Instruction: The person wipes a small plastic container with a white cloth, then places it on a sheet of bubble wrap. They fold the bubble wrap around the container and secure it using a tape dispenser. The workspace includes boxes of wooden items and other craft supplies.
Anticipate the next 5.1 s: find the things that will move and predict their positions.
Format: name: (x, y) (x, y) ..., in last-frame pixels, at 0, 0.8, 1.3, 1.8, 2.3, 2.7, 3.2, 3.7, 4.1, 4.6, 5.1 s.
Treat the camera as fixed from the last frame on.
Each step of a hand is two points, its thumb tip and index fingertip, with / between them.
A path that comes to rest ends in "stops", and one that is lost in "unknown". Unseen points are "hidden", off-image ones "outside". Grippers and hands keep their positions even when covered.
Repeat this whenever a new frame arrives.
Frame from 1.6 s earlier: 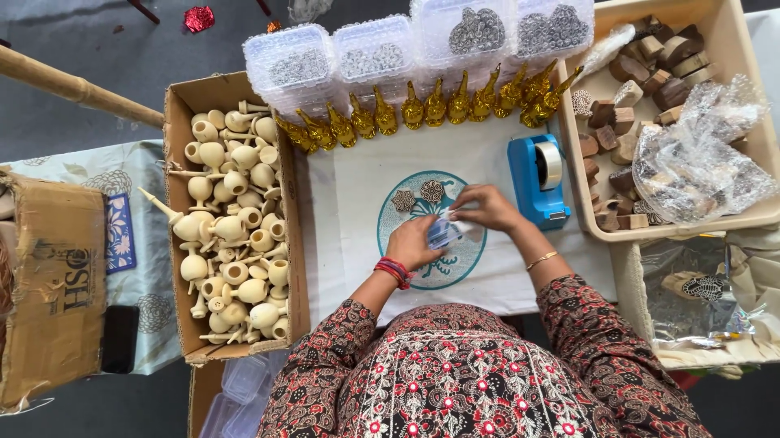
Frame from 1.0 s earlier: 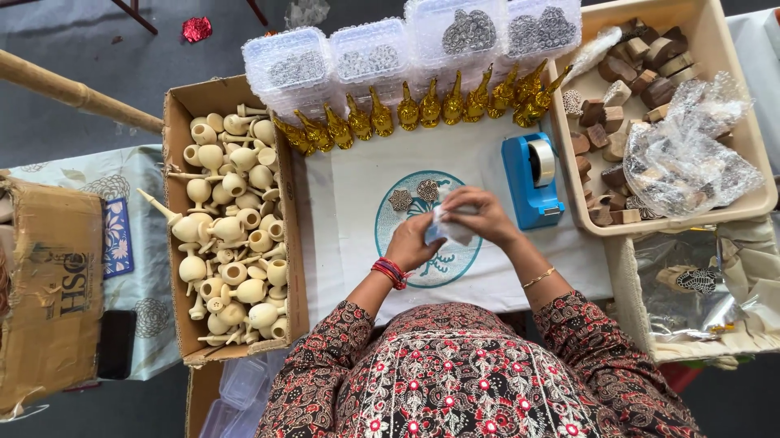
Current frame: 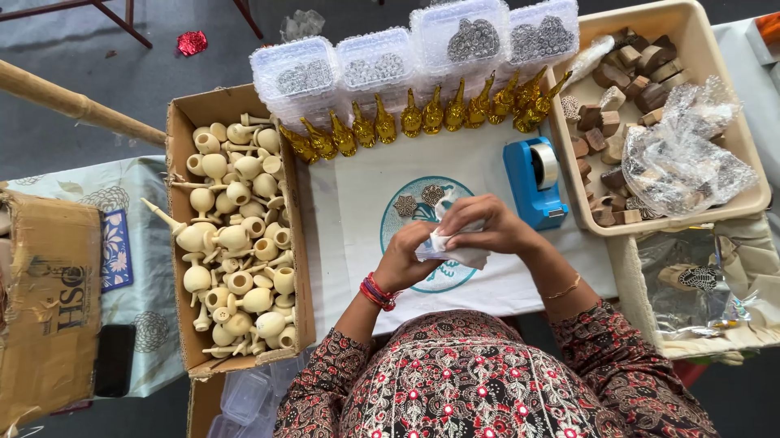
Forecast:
small clear plastic container: (434, 248) (426, 252) (423, 228) (402, 213) (400, 219) (388, 217) (411, 230) (426, 235) (423, 218) (398, 210) (390, 211)
white cloth: (461, 247) (462, 248) (463, 227) (430, 215) (434, 225) (430, 239) (443, 233) (449, 218) (450, 211) (438, 229) (431, 230)
left hand: (448, 259)/(444, 233) (427, 262)/(433, 234) (429, 251)/(429, 222) (395, 209)/(405, 191) (387, 215)/(393, 200) (378, 214)/(386, 203) (400, 226)/(404, 218) (420, 232)/(425, 228) (410, 213)/(420, 210) (383, 205)/(394, 202) (378, 206)/(387, 202)
right hand: (451, 248)/(447, 238) (453, 255)/(448, 240) (466, 223)/(448, 202) (436, 212)/(431, 171) (437, 219)/(427, 189) (432, 241)/(422, 212) (440, 225)/(429, 199) (453, 213)/(439, 191) (451, 204)/(437, 179) (445, 224)/(431, 202) (435, 228)/(423, 203)

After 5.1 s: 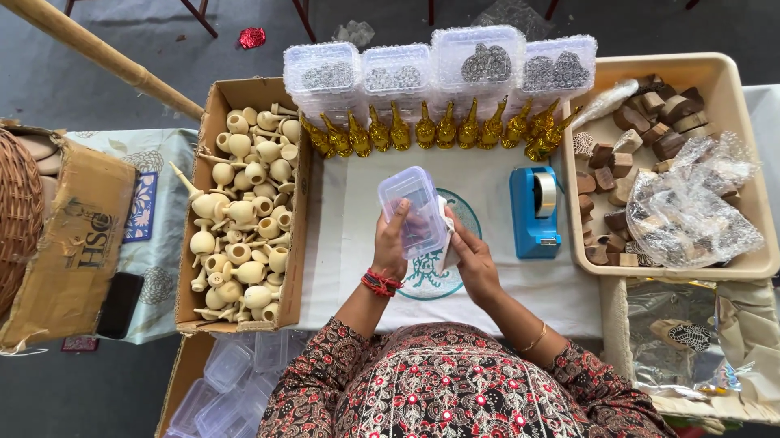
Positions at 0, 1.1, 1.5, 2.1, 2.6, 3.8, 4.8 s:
small clear plastic container: (413, 212) (407, 200) (420, 203) (432, 230) (443, 260) (456, 248) (434, 216)
white cloth: (448, 237) (444, 209) (457, 204) (467, 215) (449, 213) (465, 210) (469, 239)
left hand: (403, 204)/(411, 203) (390, 195)/(404, 190) (401, 208)/(412, 201) (425, 220)/(424, 205) (438, 247)/(440, 232) (451, 240)/(452, 225) (412, 203)/(413, 180)
right hand: (453, 236)/(446, 211) (434, 234)/(447, 200) (450, 218)/(468, 183) (457, 226)/(457, 208) (472, 222)/(447, 212) (488, 214)/(461, 200) (459, 247)/(457, 222)

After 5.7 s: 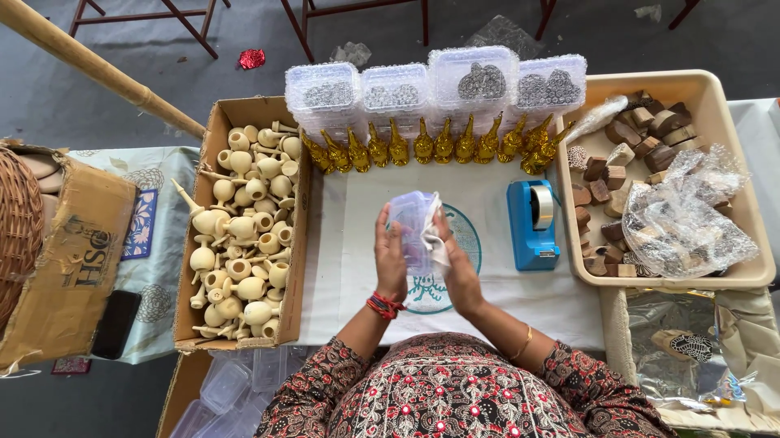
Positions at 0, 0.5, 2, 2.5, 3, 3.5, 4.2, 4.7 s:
small clear plastic container: (412, 231) (403, 224) (409, 219) (425, 232) (429, 244) (422, 229) (434, 248) (418, 238)
white cloth: (435, 236) (424, 232) (430, 233) (446, 224) (434, 223) (434, 232) (455, 237) (428, 244)
left hand: (393, 225)/(389, 205) (384, 219)/(383, 201) (391, 217)/(424, 208) (413, 231)/(439, 211) (417, 239)/(441, 229) (415, 231)/(440, 219) (439, 258)/(424, 218) (407, 254)/(412, 220)
right hand: (449, 243)/(439, 210) (429, 248)/(428, 210) (439, 261)/(431, 229) (448, 226)/(454, 194) (436, 225)/(429, 205) (435, 247)/(441, 209) (455, 225)/(437, 211) (427, 260)/(433, 221)

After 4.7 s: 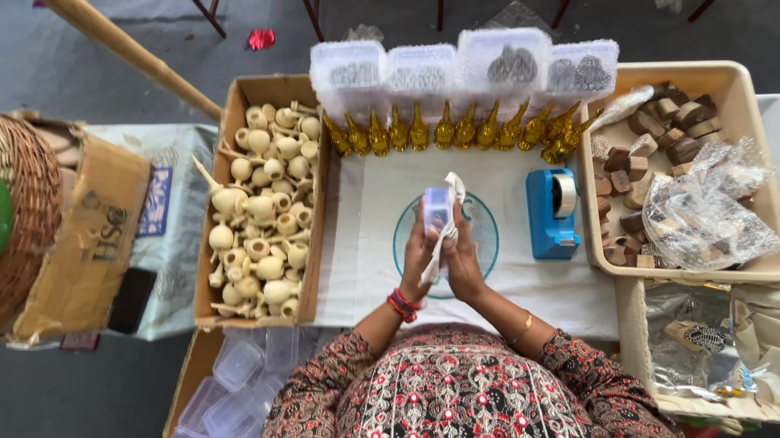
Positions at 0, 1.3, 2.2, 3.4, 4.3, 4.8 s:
small clear plastic container: (438, 219) (429, 214) (451, 232) (436, 233) (361, 236) (402, 242)
white cloth: (450, 224) (444, 231) (455, 216) (518, 248) stops
carved wooden printing block: (424, 208) (424, 208) (424, 208) (424, 208) (420, 219) (464, 233)
carved wooden printing block: (454, 206) (454, 206) (454, 206) (454, 206) (444, 214) (442, 219)
left hand: (428, 234)/(431, 201) (428, 235)/(419, 192) (472, 265)/(435, 203) (445, 274)/(444, 218) (340, 222)/(347, 238) (389, 221)/(388, 238)
right hand: (448, 240)/(453, 202) (456, 231)/(453, 193) (492, 207)/(449, 190) (449, 265)/(457, 207) (421, 240)/(423, 211) (467, 250)/(470, 223)

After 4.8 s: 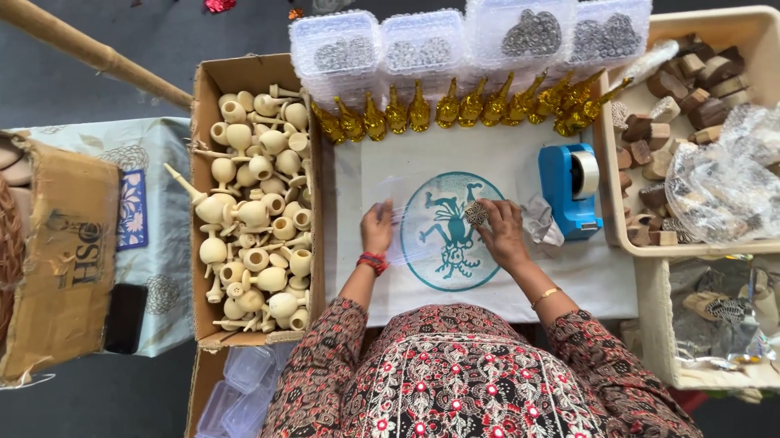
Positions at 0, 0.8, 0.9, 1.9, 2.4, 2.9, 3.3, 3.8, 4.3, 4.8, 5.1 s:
small clear plastic container: (408, 227) (437, 218) (440, 217) (453, 224) (453, 224) (453, 224) (453, 224) (453, 224) (453, 224) (453, 224) (445, 214)
carved wooden printing block: (475, 214) (426, 223) (428, 222) (435, 220) stops
carved wooden printing block: (450, 200) (448, 215) (450, 214) (458, 216) stops
sheet of bubble wrap: (726, 179) (726, 179) (726, 179) (761, 156) (514, 193) (503, 163) (469, 191) (461, 199) (450, 205) (347, 199) (327, 214)
left hand: (389, 200)/(389, 216) (416, 224)/(409, 204) (425, 233)/(420, 212) (429, 240)/(417, 205) (475, 212)/(496, 208) (432, 178)/(434, 170) (402, 203)/(401, 202) (379, 229)/(370, 202) (364, 243)/(426, 215) (296, 204)/(293, 191) (262, 210)/(256, 197)
right hand: (476, 227)/(479, 199) (446, 236)/(448, 210) (452, 237)/(451, 216) (744, 186)/(761, 179) (587, 201)/(569, 192) (607, 195)/(608, 189) (563, 218)/(562, 220) (541, 211)/(530, 209) (529, 164)/(505, 161) (470, 153)/(482, 129) (451, 183)/(459, 164)

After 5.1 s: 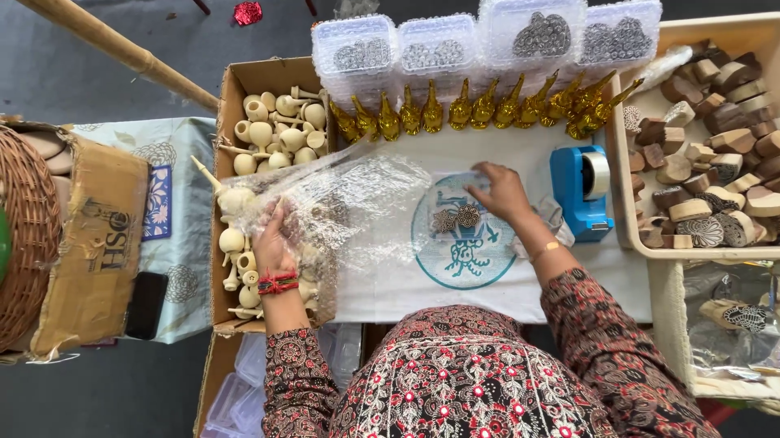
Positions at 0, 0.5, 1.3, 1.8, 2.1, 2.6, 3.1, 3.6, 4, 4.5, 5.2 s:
small clear plastic container: (457, 215) (458, 218) (455, 218) (496, 209) (529, 197) (528, 199) (515, 215) (452, 207) (459, 209) stops
carved wooden printing block: (444, 220) (444, 220) (444, 220) (485, 201) (520, 189) (526, 189) (510, 206) (446, 204) stops
carved wooden printing block: (468, 215) (468, 215) (468, 215) (510, 213) (544, 205) (547, 206) (534, 220) (465, 204) stops
sheet of bubble wrap: (341, 213) (326, 212) (316, 209) (333, 212) (400, 239) (441, 256) (457, 204) (451, 217) (451, 217) (454, 201) (453, 200)
left hand: (280, 206)/(275, 194) (269, 212)/(266, 198) (257, 220)/(219, 237) (415, 235)/(403, 209) (473, 253)/(475, 240) (407, 208)/(407, 204) (460, 206)/(460, 181) (429, 262)/(403, 218) (419, 316)/(419, 279) (406, 224)/(407, 216) (419, 250)/(430, 240)
right hand: (464, 187)/(472, 169) (463, 245)/(460, 225) (466, 253)/(453, 199) (496, 242)/(512, 193) (520, 232)/(555, 180) (517, 235)/(552, 181) (509, 249)/(534, 196) (461, 235)/(456, 189) (483, 299)/(476, 265) (506, 230)/(507, 226) (507, 198)/(506, 192)

